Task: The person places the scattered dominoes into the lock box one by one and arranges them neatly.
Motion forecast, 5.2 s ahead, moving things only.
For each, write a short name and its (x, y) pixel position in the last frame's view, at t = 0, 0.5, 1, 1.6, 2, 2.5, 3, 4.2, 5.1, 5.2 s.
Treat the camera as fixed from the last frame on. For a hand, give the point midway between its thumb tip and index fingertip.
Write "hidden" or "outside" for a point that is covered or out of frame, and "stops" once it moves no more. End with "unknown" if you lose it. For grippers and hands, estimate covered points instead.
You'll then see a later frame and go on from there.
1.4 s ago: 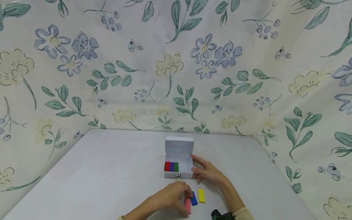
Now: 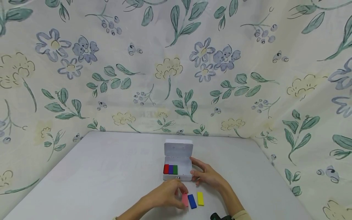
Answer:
pink domino: (185, 200) (184, 196) (181, 186) (178, 172) (177, 167) (176, 166) (178, 167) (179, 168) stops
left hand: (183, 202) (182, 197) (179, 186) (176, 173) (174, 169) (174, 167) (175, 168) stops

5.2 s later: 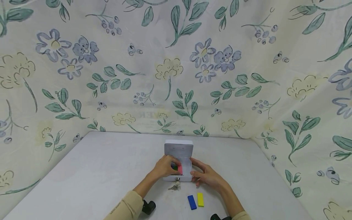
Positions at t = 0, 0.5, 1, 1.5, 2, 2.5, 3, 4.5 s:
left hand: (177, 170) (177, 169) (175, 168) (175, 171) (183, 188) (186, 194) (186, 200) (188, 203)

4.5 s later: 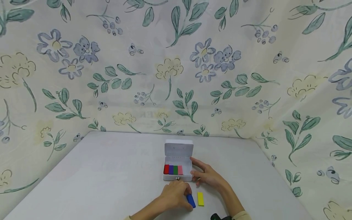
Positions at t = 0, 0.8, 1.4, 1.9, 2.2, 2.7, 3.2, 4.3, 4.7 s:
blue domino: (191, 200) (192, 199) (192, 192) (189, 180) (186, 176) (183, 170) stops
left hand: (189, 202) (189, 201) (189, 194) (186, 182) (183, 177) (179, 171) stops

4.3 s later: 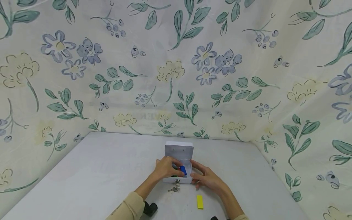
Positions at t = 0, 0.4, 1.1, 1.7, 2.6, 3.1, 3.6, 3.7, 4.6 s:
left hand: (180, 171) (180, 172) (180, 173) (179, 173) (178, 172) (180, 172) (189, 184) (190, 187) (197, 202)

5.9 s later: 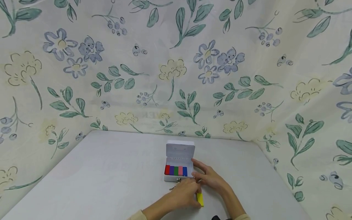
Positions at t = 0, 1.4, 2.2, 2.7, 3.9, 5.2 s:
yellow domino: (200, 199) (188, 177) (186, 169) (186, 168) (190, 169) (190, 171)
left hand: (198, 202) (185, 179) (183, 170) (183, 168) (187, 170) (187, 172)

